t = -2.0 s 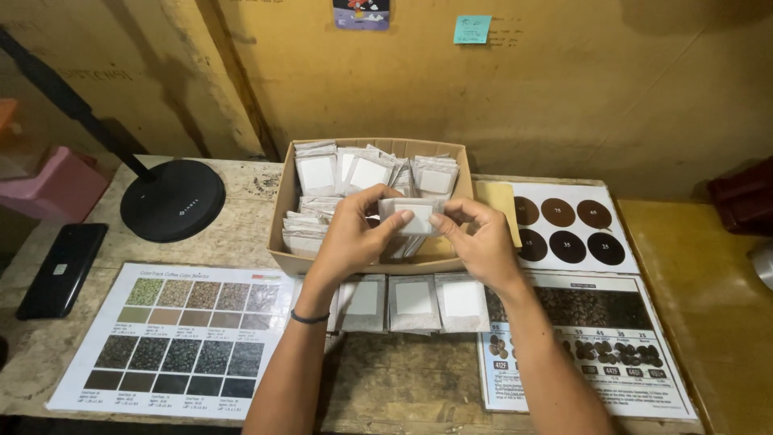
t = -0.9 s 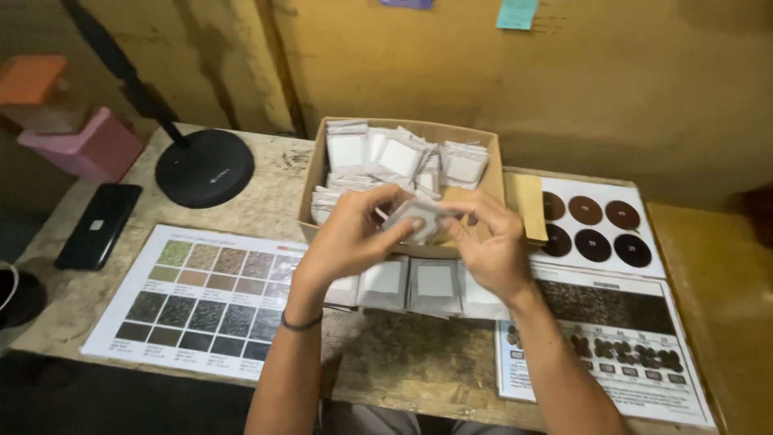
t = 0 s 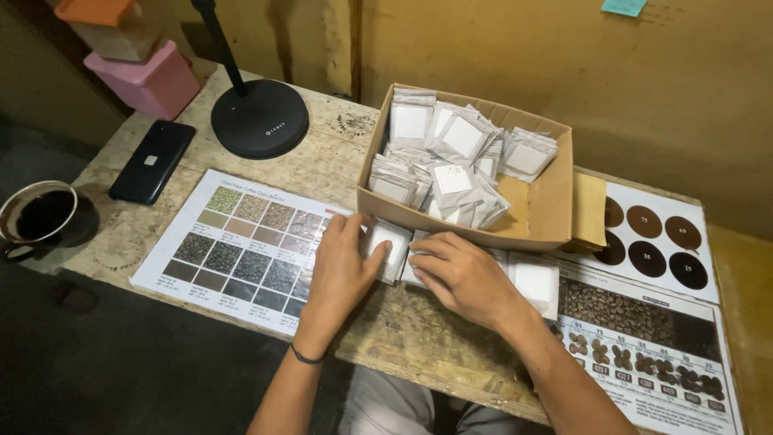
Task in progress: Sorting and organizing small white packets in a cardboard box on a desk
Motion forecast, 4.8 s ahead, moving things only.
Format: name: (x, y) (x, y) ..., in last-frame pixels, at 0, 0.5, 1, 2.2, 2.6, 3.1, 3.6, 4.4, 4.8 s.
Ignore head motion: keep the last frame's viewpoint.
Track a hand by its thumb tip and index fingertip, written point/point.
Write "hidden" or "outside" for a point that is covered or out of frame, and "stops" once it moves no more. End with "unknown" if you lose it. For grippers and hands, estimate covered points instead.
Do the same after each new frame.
small white packet: (452, 184) (452, 184) (452, 184) (476, 194) (506, 190) (522, 203) (537, 198) (547, 186) (466, 214)
left hand: (387, 247)/(371, 226) (395, 248)/(383, 235) (450, 215)/(432, 224) (471, 223)/(482, 157) (510, 190)/(504, 179) (522, 193)/(518, 188) (522, 184)/(523, 175) (522, 195)/(518, 188) (443, 221)/(435, 195)
right hand: (420, 270)/(414, 264) (422, 268)/(420, 263) (477, 227)/(484, 248) (524, 190)/(528, 211) (517, 192)/(522, 188) (510, 211)/(525, 211) (513, 203)/(525, 191) (528, 197)/(545, 178) (472, 228)/(503, 211)

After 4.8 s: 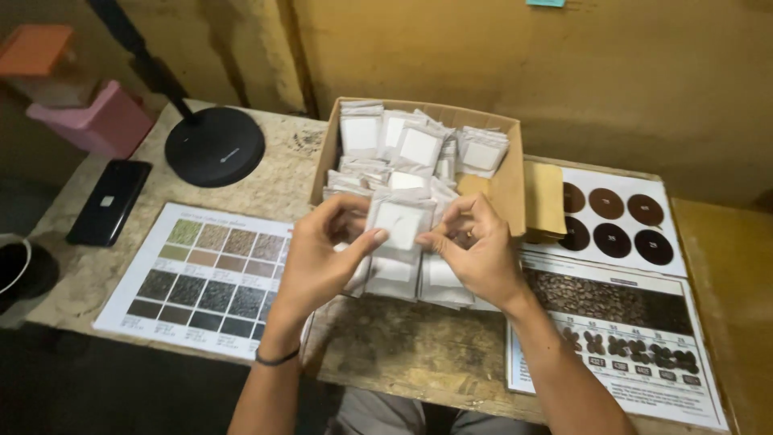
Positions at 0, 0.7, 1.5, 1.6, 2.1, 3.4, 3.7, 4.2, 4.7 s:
small white packet: (400, 225) (346, 260) (353, 257) (342, 260) stops
small white packet: hidden (344, 203) (344, 203) (344, 203) (360, 197) (458, 191) (451, 188) (466, 189) (467, 192)
left hand: (385, 233)/(376, 208) (334, 265)/(319, 249) (354, 264)/(343, 264) (355, 246)/(343, 254) (352, 208)/(350, 192) (452, 180)/(452, 174) (441, 168)/(446, 171) (460, 182)/(459, 180) (463, 190)/(460, 179)
right hand: (418, 235)/(446, 215) (411, 227)/(420, 226) (427, 220)/(432, 233) (448, 207)/(448, 231) (458, 199)/(464, 193) (477, 188)/(486, 179) (458, 205)/(466, 200) (474, 189)/(477, 185) (477, 192)/(484, 186)

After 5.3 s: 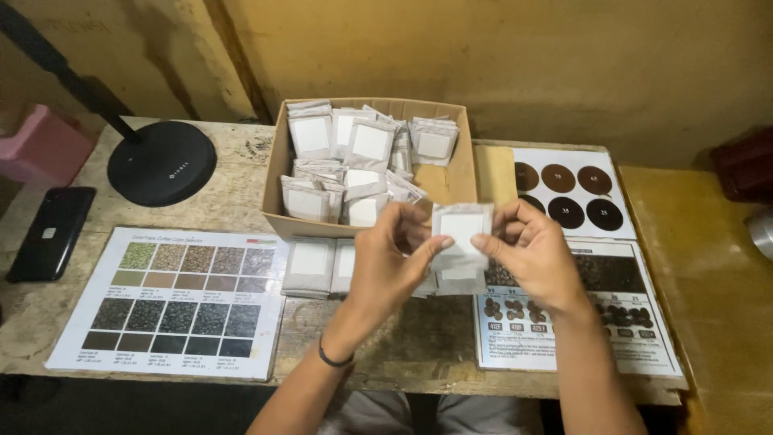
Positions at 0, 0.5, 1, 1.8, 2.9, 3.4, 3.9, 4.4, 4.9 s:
small white packet: (461, 234) (466, 261) (471, 260) (460, 265) stops
small white packet: (370, 144) (370, 144) (370, 144) (372, 145) (422, 179) (416, 179) (421, 181) (430, 173) (429, 184)
left hand: (452, 239)/(426, 219) (453, 261)/(450, 250) (459, 275)/(453, 256) (373, 158)/(346, 137) (416, 183)/(406, 172) (398, 169)/(381, 152) (409, 171)/(408, 175) (416, 185)/(413, 182) (420, 186)/(414, 187)
right hand: (468, 241)/(487, 229) (472, 265)/(478, 252) (469, 268)/(469, 245) (430, 189)/(434, 188) (429, 190)/(437, 189) (422, 191)/(420, 177) (424, 191)/(431, 175) (432, 182)/(450, 143) (427, 178)/(428, 181)

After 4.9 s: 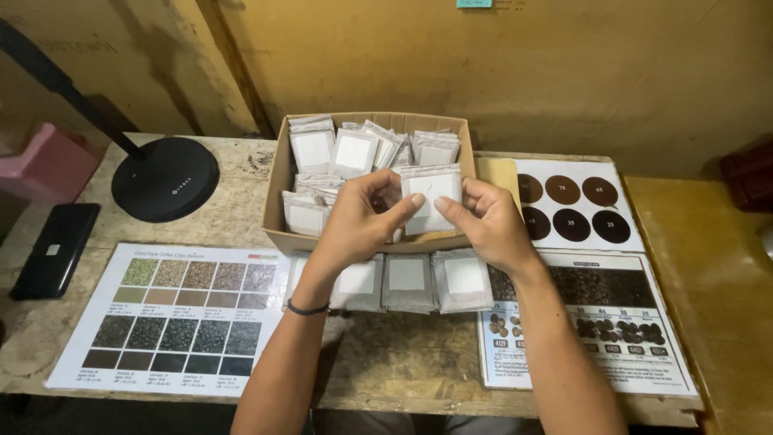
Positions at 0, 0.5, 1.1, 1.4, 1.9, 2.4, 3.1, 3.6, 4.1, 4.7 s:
small white packet: (431, 199) (404, 272) (415, 281) (419, 282) (411, 283) stops
small white packet: (354, 152) (354, 152) (354, 152) (354, 152) (354, 152) (361, 150) (374, 149) (418, 191) (425, 206) (408, 221)
left hand: (422, 202)/(415, 203) (397, 279)/(384, 270) (401, 282)/(385, 267) (419, 306)/(415, 279) (400, 244)/(397, 238) (371, 174)/(346, 154) (373, 161)/(355, 134) (406, 190)/(404, 209) (425, 196)/(426, 186) (404, 224)/(402, 213)
right hand: (428, 194)/(430, 197) (434, 197)/(437, 204) (431, 204)/(432, 205) (428, 205)/(429, 207) (429, 205)/(428, 207) (429, 210)/(428, 215) (427, 207)/(425, 209) (433, 204)/(444, 160) (433, 210)/(443, 200) (423, 221)/(431, 210)

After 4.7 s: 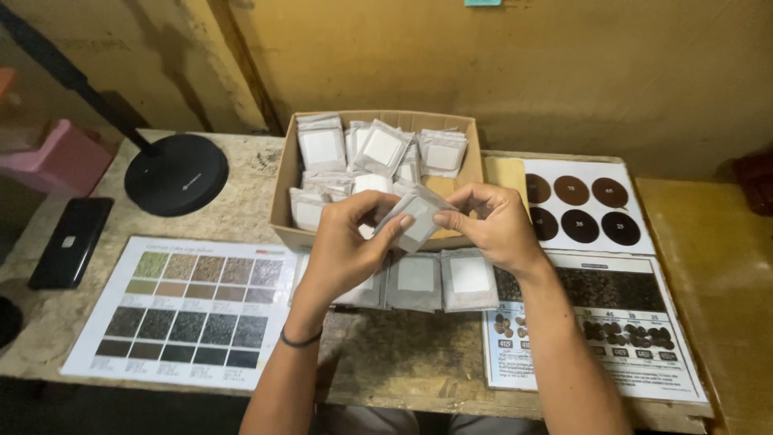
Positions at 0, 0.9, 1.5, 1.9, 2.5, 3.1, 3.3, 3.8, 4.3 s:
small white packet: (414, 217) (367, 275) stops
small white packet: (308, 211) (308, 211) (308, 211) (308, 211) (331, 210) (412, 195) (424, 190) (418, 198) (419, 204)
left hand: (409, 221)/(408, 209) (355, 276)/(342, 275) (388, 280)/(361, 269) (366, 261)/(356, 257) (329, 218)/(333, 212) (402, 175)/(403, 170) (422, 207)/(415, 191) (423, 212)/(416, 199) (422, 219)/(416, 193)
right hand: (429, 218)/(438, 207) (430, 212)/(435, 204) (431, 212)/(433, 204) (431, 210)/(433, 204) (432, 211)/(432, 206) (424, 205)/(426, 206) (443, 193)/(446, 199) (424, 206)/(433, 189) (433, 196)/(433, 172)

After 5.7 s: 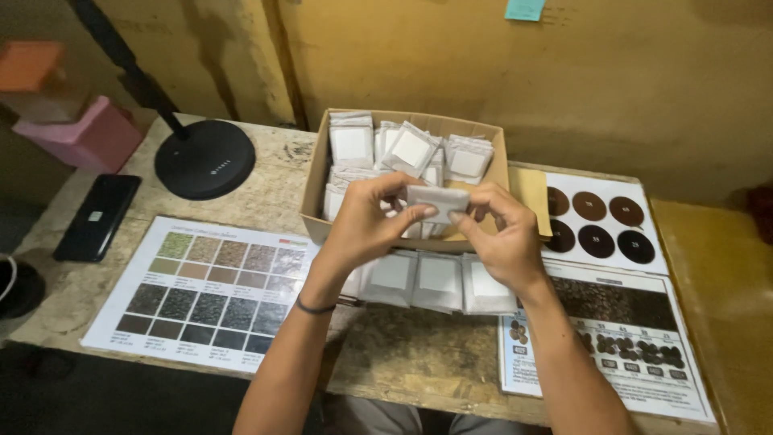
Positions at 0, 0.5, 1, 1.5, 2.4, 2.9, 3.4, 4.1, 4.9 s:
small white packet: (436, 203) (332, 267) (335, 269) (341, 274) stops
small white packet: hidden (335, 210) (335, 210) (335, 210) (391, 207) (441, 211) (443, 212) (442, 214) (451, 207)
left hand: (432, 214)/(430, 192) (316, 282)/(327, 277) (322, 288)/(324, 281) (336, 271)/(325, 274) (386, 202)/(386, 186) (433, 194)/(434, 190) (441, 215)/(432, 210) (430, 201)/(425, 202) (439, 221)/(431, 187)
right hand: (450, 213)/(456, 206) (393, 244)/(383, 242) (391, 245)/(381, 242) (368, 215)/(358, 201) (409, 205)/(406, 189) (462, 192)/(468, 180) (464, 203)/(470, 194) (450, 211)/(453, 193) (467, 196)/(467, 186)

